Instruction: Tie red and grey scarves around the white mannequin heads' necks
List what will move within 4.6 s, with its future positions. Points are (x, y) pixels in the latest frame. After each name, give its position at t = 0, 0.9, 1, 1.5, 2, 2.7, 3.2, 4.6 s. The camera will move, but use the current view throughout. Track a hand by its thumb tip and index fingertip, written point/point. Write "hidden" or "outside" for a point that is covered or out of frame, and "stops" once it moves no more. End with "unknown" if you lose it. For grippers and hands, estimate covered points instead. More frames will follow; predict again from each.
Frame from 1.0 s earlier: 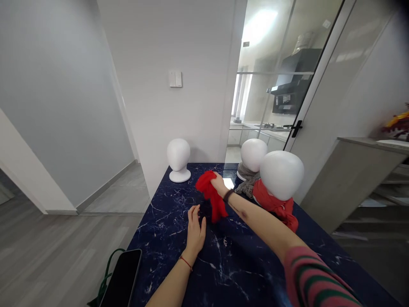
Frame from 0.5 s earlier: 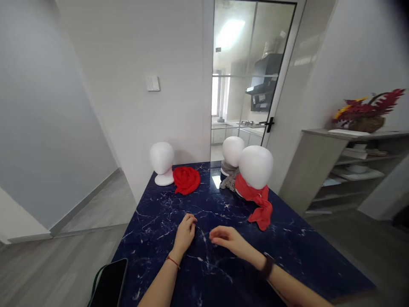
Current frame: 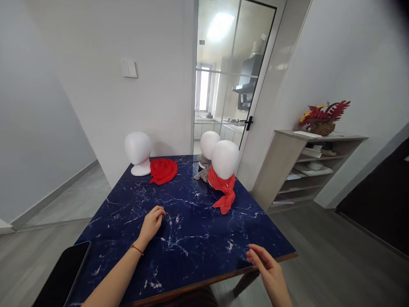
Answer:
coral red scarf: (223, 188) (224, 191) (224, 191) (218, 195) (207, 215) (169, 211) (169, 209) (168, 205)
white mannequin head: (224, 162) (225, 163) (225, 163) (199, 168) (198, 182) (163, 175) stops
left hand: (162, 214)/(166, 218) (201, 204)/(205, 196) (210, 197)/(210, 188) (207, 190)/(205, 186) (188, 207)/(182, 196) (156, 201)/(155, 194) (160, 206)/(156, 196) (153, 207)/(155, 198)
right hand: (250, 253)/(247, 247) (230, 184)/(234, 180) (232, 185)/(234, 180) (224, 189)/(223, 188) (202, 208)/(201, 197) (167, 205)/(168, 194) (174, 199)/(173, 196) (180, 197)/(183, 187)

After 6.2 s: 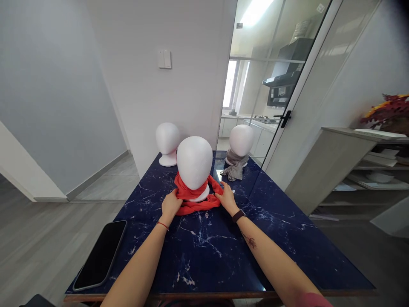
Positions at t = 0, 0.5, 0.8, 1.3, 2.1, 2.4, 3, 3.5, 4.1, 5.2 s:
coral red scarf: (195, 197) (197, 196) (198, 194) (197, 195) (193, 198) (191, 200) (192, 206) (194, 206) (193, 208) (195, 209)
left hand: (178, 198)/(180, 191) (179, 195)/(180, 196) (180, 194)/(181, 194) (180, 195)/(182, 194) (176, 192)/(176, 178) (180, 200)/(189, 190) (195, 203)/(189, 210) (190, 198)/(192, 200) (191, 201)/(186, 187) (193, 203)/(184, 186)
right hand: (216, 193)/(219, 183) (231, 182)/(229, 181) (221, 184)/(226, 176) (201, 202)/(198, 190) (203, 200)/(200, 194) (199, 203)/(194, 200) (200, 202)/(196, 198) (203, 202)/(197, 198) (200, 206)/(199, 201) (211, 196)/(207, 189)

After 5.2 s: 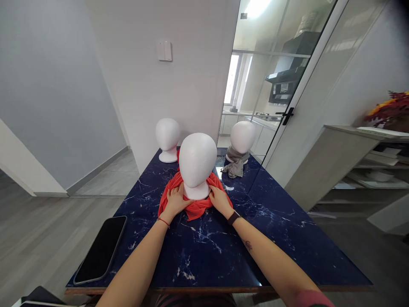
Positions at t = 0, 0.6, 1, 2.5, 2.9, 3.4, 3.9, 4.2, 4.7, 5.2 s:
coral red scarf: (195, 206) (196, 206) (195, 206) (211, 207) (214, 198) (214, 197) (214, 198) (213, 198) (205, 209) (236, 165)
white mannequin head: (197, 164) (201, 160) (201, 159) (184, 153) (131, 162) (151, 159) stops
left hand: (193, 199)/(184, 183) (199, 196)/(187, 180) (198, 196)/(187, 181) (202, 212)/(209, 207) (203, 212)/(207, 200) (206, 208)/(208, 200) unknown
right hand: (212, 193)/(207, 186) (213, 187)/(210, 181) (211, 185)/(210, 183) (197, 180)/(201, 173) (156, 183)/(159, 182) (163, 180)/(165, 181) (177, 192)/(178, 188) (171, 185)/(173, 181) (213, 203)/(206, 196) (276, 150)/(267, 143)

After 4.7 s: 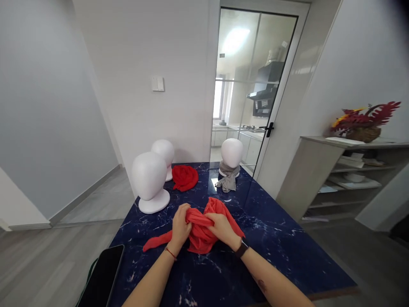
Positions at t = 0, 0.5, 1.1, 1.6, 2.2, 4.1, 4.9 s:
coral red scarf: (203, 229) (228, 184) (188, 172) (188, 214) (188, 207) (186, 198) (186, 198)
white mannequin head: (232, 154) (232, 154) (232, 154) (232, 154) (232, 154) (232, 156) (223, 182)
grey scarf: (228, 177) (228, 177) (228, 177) (228, 177) (228, 177) (226, 179) (212, 221)
left hand: (187, 220)/(191, 208) (179, 214)/(179, 208) (184, 213)/(183, 205) (189, 215)/(187, 201) (193, 220)/(196, 214) (197, 221)/(199, 210) (194, 219)/(194, 208)
right hand: (211, 222)/(204, 215) (258, 171)/(251, 164) (210, 137)/(203, 142) (190, 214)/(188, 208) (197, 198)/(196, 195) (229, 168)/(228, 170) (217, 211)/(216, 213)

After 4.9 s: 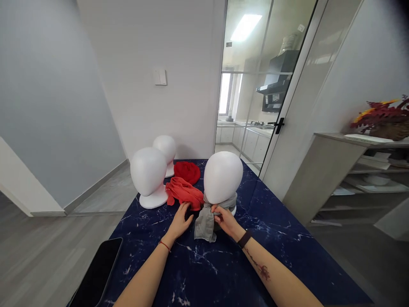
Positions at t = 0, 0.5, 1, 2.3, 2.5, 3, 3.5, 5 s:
grey scarf: (209, 219) (212, 222) (214, 228) (211, 224) (212, 223) (210, 223) (213, 227) (207, 215)
left hand: (192, 216)/(193, 205) (199, 229)/(209, 217) (205, 233)/(210, 222) (199, 222)/(207, 218) (200, 225)/(206, 224) (201, 221)/(207, 218) (206, 233)/(212, 227) (187, 208)/(185, 202)
right hand: (215, 210)/(214, 212) (212, 214)/(213, 219) (213, 216)/(222, 222) (218, 205)/(219, 207) (221, 202)/(222, 204) (212, 209)/(212, 209) (218, 202)/(222, 210) (231, 197)/(234, 203)

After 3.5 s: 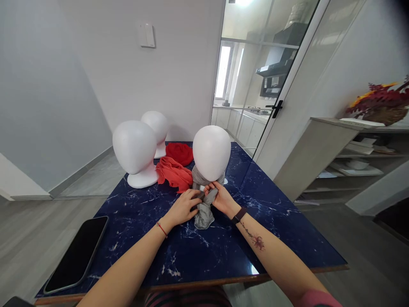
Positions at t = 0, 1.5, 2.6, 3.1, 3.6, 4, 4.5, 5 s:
grey scarf: (205, 203) (199, 192) (201, 196) (202, 196) (202, 196) (202, 196) (205, 192) (217, 187)
left hand: (197, 210)/(204, 204) (178, 186)/(177, 181) (194, 198)/(195, 197) (198, 201)/(195, 206) (191, 198)/(196, 191) (193, 197)/(193, 192) (184, 187)/(182, 187) (171, 186)/(165, 186)
right hand: (211, 180)/(215, 188) (225, 176)/(227, 182) (216, 179)/(218, 187) (215, 179)/(216, 187) (215, 179)/(216, 187) (217, 177)/(219, 184) (235, 172)/(235, 173) (249, 166)/(241, 169)

